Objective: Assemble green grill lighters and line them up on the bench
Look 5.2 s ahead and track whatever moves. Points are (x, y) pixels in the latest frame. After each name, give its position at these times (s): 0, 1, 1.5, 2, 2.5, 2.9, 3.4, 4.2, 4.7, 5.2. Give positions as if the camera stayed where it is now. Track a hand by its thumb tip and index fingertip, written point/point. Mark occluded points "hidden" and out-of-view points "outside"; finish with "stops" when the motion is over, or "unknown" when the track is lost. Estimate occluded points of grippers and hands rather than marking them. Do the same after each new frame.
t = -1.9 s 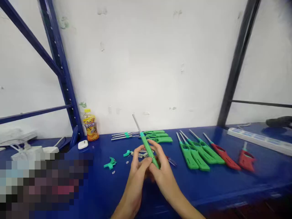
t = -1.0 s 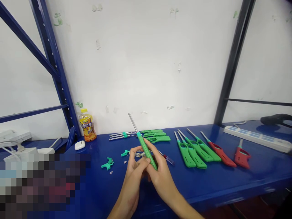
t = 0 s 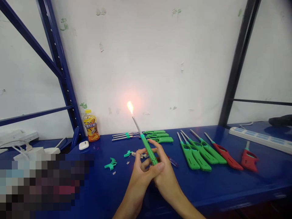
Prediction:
assembled green grill lighter: (148, 148) (148, 148) (148, 149) (156, 148) (229, 126) (197, 133) (165, 158) (155, 160) (156, 161) (214, 124)
left hand: (164, 161)/(151, 150) (163, 161)/(148, 146) (163, 160)/(148, 146) (157, 154)/(148, 146) (162, 163)/(160, 157) (167, 164)/(170, 169) (148, 150)/(149, 147) (145, 149)/(143, 151) (146, 150)/(137, 164) (146, 151)/(155, 166)
right hand: (148, 166)/(148, 141) (147, 166)/(146, 144) (147, 166)/(145, 144) (157, 158)/(153, 139) (245, 118)/(226, 114) (208, 125)/(190, 124) (221, 151)/(165, 136) (167, 188)/(154, 154) (164, 173)/(151, 159) (214, 128)/(210, 131)

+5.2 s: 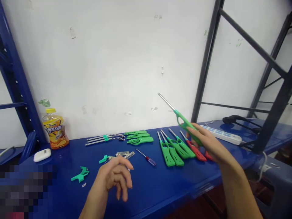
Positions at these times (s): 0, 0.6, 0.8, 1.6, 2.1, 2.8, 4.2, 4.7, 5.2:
assembled green grill lighter: (186, 123) (195, 138) (194, 139) (195, 145) stops
open green lighter casing half: (141, 141) (141, 141) (141, 141) (137, 141) (140, 139) (123, 196) (131, 193) stops
green lighter casing cover half: hidden hidden hidden hidden (140, 137) (124, 187) (147, 146) stops
metal nozzle tube with teal collar: (104, 141) (104, 141) (104, 141) (104, 141) (104, 141) (104, 141) (105, 138) (108, 163) (111, 180)
left hand: (121, 156)/(132, 171) (125, 162)/(136, 193) (134, 170)/(136, 193) (135, 181)/(138, 184) (136, 182)/(139, 187) (102, 169)/(105, 176) unknown
right hand: (186, 128)/(184, 130) (197, 141)/(199, 139) (197, 142)/(197, 139) (142, 143)/(141, 138) (145, 143)/(144, 139) (137, 194)/(133, 184) (112, 136)/(112, 132) (129, 160)/(122, 161) (126, 174)/(120, 173)

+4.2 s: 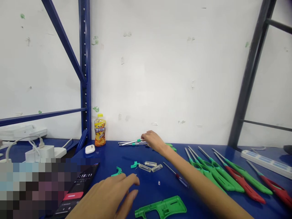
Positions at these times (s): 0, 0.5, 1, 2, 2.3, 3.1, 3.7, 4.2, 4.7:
metal nozzle tube with teal collar: (136, 144) (157, 169) (161, 186) (140, 209) (143, 207) (146, 205) (140, 198) (144, 201) (148, 201)
right hand: (141, 143)/(140, 139) (174, 171)/(169, 170) (171, 184)/(167, 181) (166, 210)/(162, 206) (168, 215)/(165, 209) (175, 218)/(171, 210) outside/(172, 210) (169, 211)/(172, 211) (169, 210)/(173, 214)

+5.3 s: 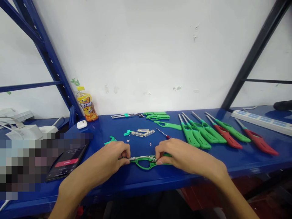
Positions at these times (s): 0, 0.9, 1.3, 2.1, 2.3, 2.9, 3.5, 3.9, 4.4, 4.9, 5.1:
metal nozzle tube with teal collar: (132, 159) (134, 158) (134, 159) (133, 159) (133, 158) (134, 158) (137, 157) (107, 158) stops
left hand: (128, 160)/(128, 162) (127, 156)/(132, 162) (128, 156)/(131, 162) (127, 158)/(132, 161) (127, 158)/(132, 160) (128, 158)/(131, 161) (133, 155)/(131, 162) (125, 148)/(131, 149) (107, 139)/(115, 134) (105, 142)/(115, 138) (109, 140)/(115, 139)

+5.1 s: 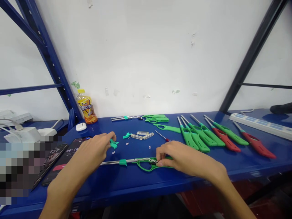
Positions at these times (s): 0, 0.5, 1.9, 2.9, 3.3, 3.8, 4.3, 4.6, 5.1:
metal nozzle tube with teal collar: (124, 162) (124, 162) (124, 162) (124, 162) (124, 162) (124, 162) (110, 159) (110, 159) (109, 156)
teal plastic trigger: (114, 145) (146, 162) (150, 161) (152, 159) (151, 158) (152, 159) (152, 159) (152, 158) (150, 157)
left hand: (108, 143)/(114, 142) (132, 159)/(141, 164) (143, 156)/(145, 164) (141, 154)/(146, 159) (143, 153)/(147, 159) (149, 160)/(147, 163) (149, 159)/(147, 163) (149, 160)/(146, 164) (147, 158)/(145, 163)
right hand: (158, 164)/(160, 167) (158, 166)/(160, 166) (158, 164)/(160, 164) (159, 162)/(161, 162) (160, 161)/(162, 161) (160, 164)/(162, 162) (159, 161)/(162, 164) (159, 160)/(161, 163) (156, 160)/(164, 157)

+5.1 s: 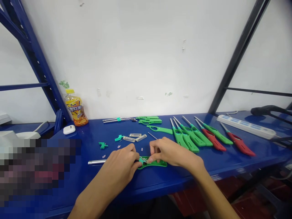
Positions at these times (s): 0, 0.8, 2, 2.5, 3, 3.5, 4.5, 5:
metal nozzle tube with teal collar: (97, 162) (98, 162) (99, 161) (99, 161) (99, 161) (99, 161) (103, 156) (103, 157)
right hand: (147, 162)/(156, 159) (149, 161)/(158, 160) (150, 162)/(159, 160) (150, 162)/(159, 160) (149, 161)/(160, 160) (149, 162)/(161, 160) (157, 163)/(159, 171) (156, 163)/(157, 171)

